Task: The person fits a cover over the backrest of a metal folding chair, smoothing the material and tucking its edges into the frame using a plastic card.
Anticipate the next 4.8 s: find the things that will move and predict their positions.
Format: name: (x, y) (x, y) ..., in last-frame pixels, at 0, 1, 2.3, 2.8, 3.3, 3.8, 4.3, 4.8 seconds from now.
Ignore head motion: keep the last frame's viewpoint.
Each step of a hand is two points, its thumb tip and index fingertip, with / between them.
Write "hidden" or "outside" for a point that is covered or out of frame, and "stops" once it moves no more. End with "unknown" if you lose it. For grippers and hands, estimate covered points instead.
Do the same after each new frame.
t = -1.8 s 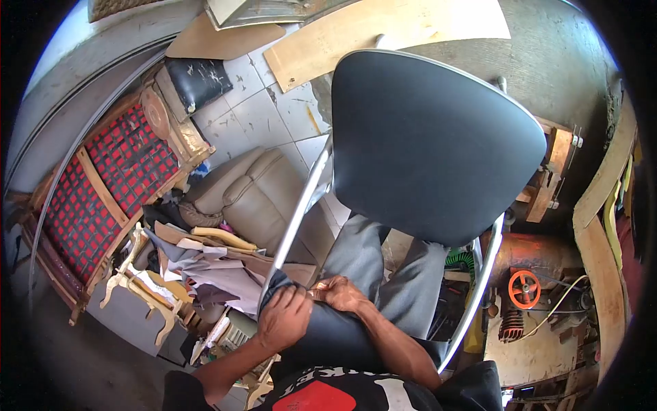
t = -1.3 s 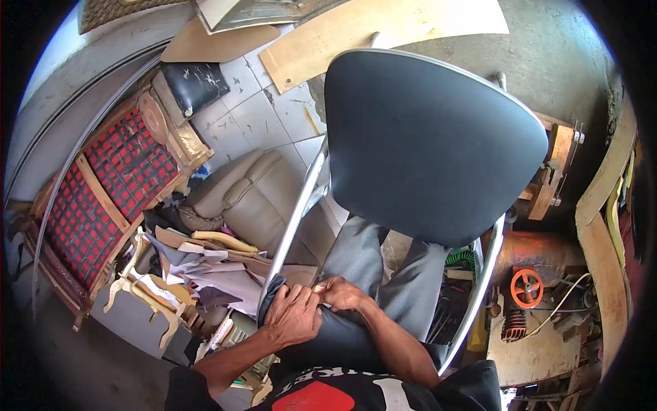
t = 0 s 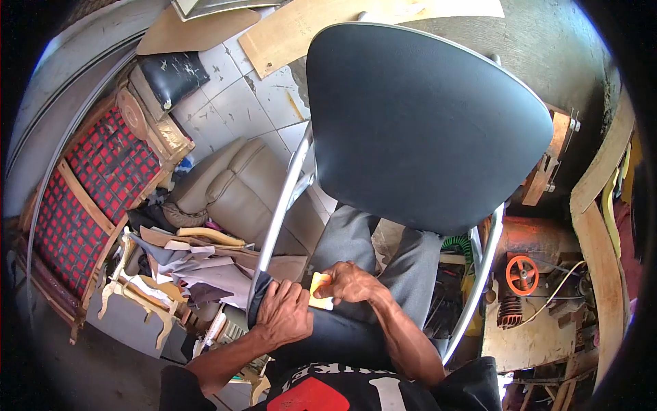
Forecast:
metal folding chair with black upholstery: (416, 142) (413, 140) (414, 141) (418, 142) (419, 149) (423, 180) (409, 229) (410, 348)
orange plastic card: (321, 291) (322, 284) (308, 286) (309, 289) (391, 269) (475, 367) (469, 331) (465, 340)
left hand: (305, 310)/(301, 303) (285, 313)/(284, 298) (293, 315)/(286, 300) (279, 301)/(280, 281) (353, 350)/(353, 325) (389, 365)/(387, 331) (267, 326)/(260, 309) (231, 374)/(228, 347)
right hand: (316, 293)/(323, 293) (317, 288)/(323, 287) (300, 295)/(307, 293) (302, 298)/(310, 300) (387, 275)/(385, 270) (477, 376)/(483, 353) (483, 341)/(467, 334) (476, 353)/(466, 336)

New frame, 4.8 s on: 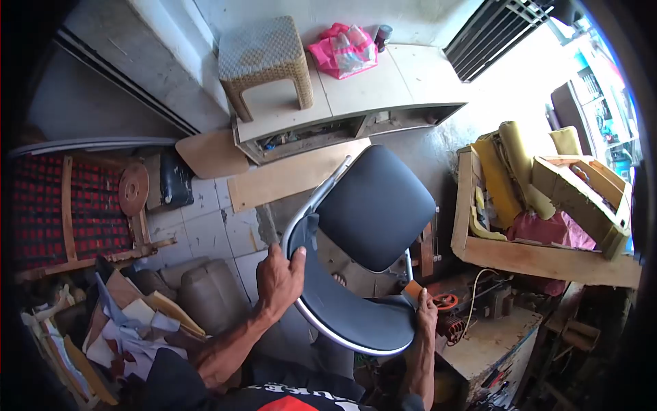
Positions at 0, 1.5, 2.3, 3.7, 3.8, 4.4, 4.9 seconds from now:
metal folding chair with black upholstery: (370, 216) (359, 253) (355, 258) (359, 247) (357, 250) stops
orange plastic card: (414, 293) (373, 328) (376, 331) hidden hidden (346, 348) (347, 347)
left hand: (302, 249)/(286, 261) (258, 318)/(252, 314) (336, 331)/(336, 316) (347, 324)/(344, 322) (343, 326)/(342, 325) (339, 331)/(339, 327) (342, 325)/(338, 325)
right hand: (424, 288)/(414, 297) (383, 329)/(375, 326) (378, 332)/(377, 328) (341, 336)/(343, 327) stops

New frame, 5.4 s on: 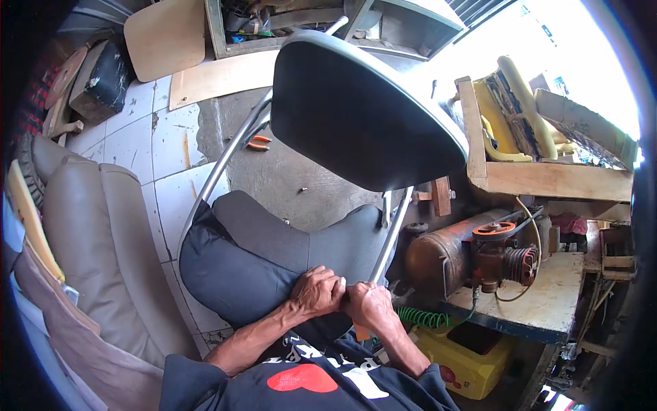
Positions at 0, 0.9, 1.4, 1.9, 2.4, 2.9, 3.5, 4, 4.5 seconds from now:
orange plastic card: (361, 331) (360, 331) (361, 329) (364, 334) (364, 341) (357, 344) (351, 356) (350, 348) (350, 346)
left hand: (342, 280)/(332, 287) (327, 281)/(318, 285) (325, 282)/(315, 279) (347, 293)/(344, 286) (359, 302)/(349, 291) (357, 301)/(357, 294) (358, 302)/(353, 296) (360, 309)/(360, 300) (361, 301)/(358, 300)
right hand: (342, 299)/(352, 297) (337, 303)/(349, 299) (339, 301)/(353, 299) (353, 302)/(361, 289) (357, 313)/(367, 297) (353, 313)/(360, 307) (354, 323)/(362, 311) (358, 318)/(360, 311) (359, 314)/(361, 313)

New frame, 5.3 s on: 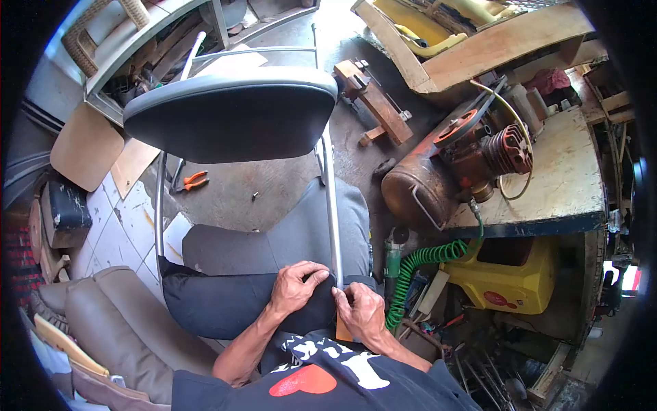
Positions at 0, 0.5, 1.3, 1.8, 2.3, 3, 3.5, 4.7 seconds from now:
metal folding chair with black upholstery: (234, 121) (232, 122) (234, 127) (243, 123) (247, 123) (248, 120) (247, 119) (249, 127)
orange plastic card: (344, 328) (341, 325) (340, 318) (366, 309) (367, 340) (375, 289) stops
left hand: (326, 276)/(326, 271) (327, 274)/(326, 274) (327, 270)/(322, 272) (345, 255)/(338, 264) (359, 261)/(342, 262) (355, 285)/(342, 261) (357, 286)/(339, 260) (360, 277)/(344, 262)
right hand: (339, 292)/(346, 294) (334, 289)/(338, 281) (333, 282)/(341, 283) (355, 270)/(356, 272) (355, 332)/(351, 323) (375, 284)/(377, 279) (373, 288)/(378, 282) (378, 288)/(381, 285)

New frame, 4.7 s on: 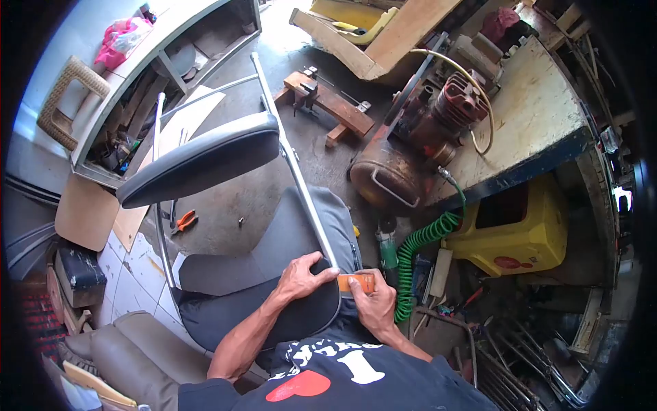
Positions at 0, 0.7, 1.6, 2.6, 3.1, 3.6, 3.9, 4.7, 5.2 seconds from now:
metal folding chair with black upholstery: (203, 162) (201, 164) (217, 186) (191, 222) (208, 210) (217, 205) stops
orange plastic card: (355, 283) (354, 283) (353, 305) (263, 316) (234, 315) (229, 307) (225, 302) (226, 302) (273, 279)
left hand: (338, 273)/(323, 262) (332, 253)/(320, 254) (331, 246)/(324, 260) (189, 317)/(185, 314) (190, 309)/(183, 310) (190, 305)/(186, 306) (191, 306)/(185, 305) (188, 300)/(181, 301) (199, 294)/(187, 300)
right hand: (353, 280)/(358, 277) (354, 274)/(359, 274) (336, 274)/(340, 278) (231, 300)/(228, 290) (205, 305)/(204, 287) (202, 301)/(204, 294) (199, 301)/(206, 295) (201, 301)/(204, 291) (239, 259)/(241, 253)

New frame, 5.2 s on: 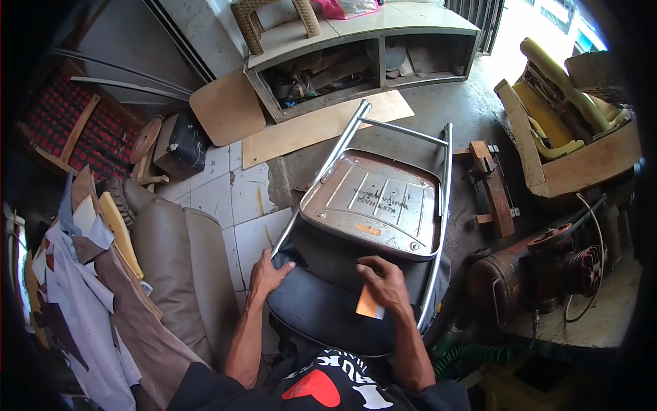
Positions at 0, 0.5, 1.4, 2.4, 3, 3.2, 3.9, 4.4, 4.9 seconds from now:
orange plastic card: (371, 302) (380, 316) (322, 287) (313, 275) (319, 273) (319, 272) (325, 264) (317, 246) (318, 249)
left hand: (293, 259)/(276, 253) (292, 258)/(284, 250) (297, 254)/(288, 239) (284, 246)/(279, 233) (290, 259)/(289, 253) (292, 261)/(292, 255) (302, 258)/(298, 252) (297, 256)/(297, 250) (297, 255)/(296, 251)
right hand: (361, 267)/(362, 262) (374, 285)/(375, 283) (309, 262)/(313, 257) (297, 255)/(301, 259) (301, 256)/(305, 259) (301, 255)/(306, 258) (309, 243)/(314, 245) (312, 250)/(314, 245) (314, 254)/(318, 246)

